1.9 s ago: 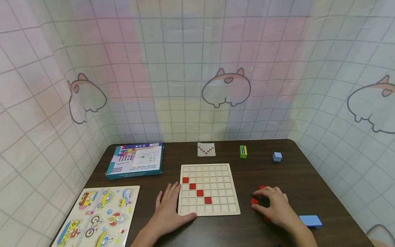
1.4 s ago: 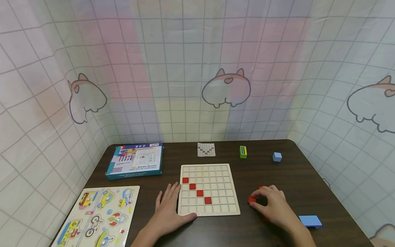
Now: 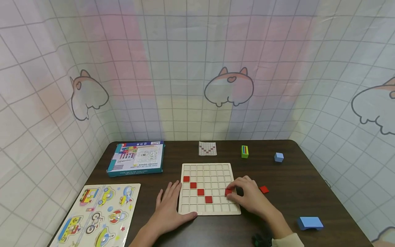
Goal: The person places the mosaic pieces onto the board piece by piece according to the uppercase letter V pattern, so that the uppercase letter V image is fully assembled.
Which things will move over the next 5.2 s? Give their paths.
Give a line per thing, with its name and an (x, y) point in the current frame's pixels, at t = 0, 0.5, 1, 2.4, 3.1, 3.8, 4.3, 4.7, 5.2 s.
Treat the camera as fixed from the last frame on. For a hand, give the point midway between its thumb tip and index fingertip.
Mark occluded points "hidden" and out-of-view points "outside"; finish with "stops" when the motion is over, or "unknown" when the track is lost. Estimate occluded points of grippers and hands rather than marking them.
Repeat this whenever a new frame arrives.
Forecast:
red square mosaic tile: (228, 192) (220, 192) (216, 191) stops
right hand: (225, 190) (217, 190) (213, 189) (222, 194) (233, 198) (247, 201) (253, 208) (257, 212) (260, 214)

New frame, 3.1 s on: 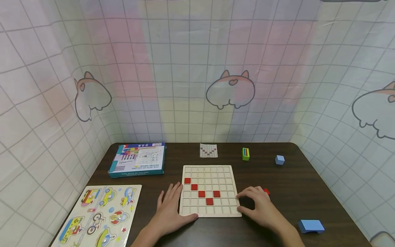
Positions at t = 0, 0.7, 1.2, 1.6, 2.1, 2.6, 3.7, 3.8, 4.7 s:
red square mosaic tile: (270, 220) (270, 220) (270, 220) (270, 220) (269, 220) (265, 215) (245, 202) (244, 201) (233, 193)
right hand: (234, 200) (247, 203) (254, 210) (258, 214) (261, 217) (257, 212) (239, 198) (238, 198) (227, 190)

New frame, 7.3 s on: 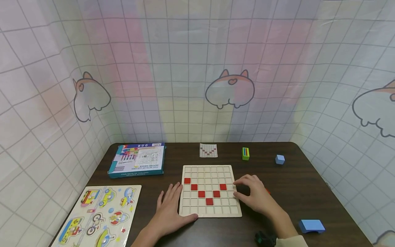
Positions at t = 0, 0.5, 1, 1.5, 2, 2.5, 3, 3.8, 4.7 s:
red square mosaic tile: (267, 191) (267, 191) (267, 191) (267, 191) (265, 191) (261, 190) (254, 188) (240, 181) (228, 179)
right hand: (232, 187) (244, 185) (254, 184) (259, 186) (259, 188) (256, 188) (250, 186) (236, 179) (224, 177)

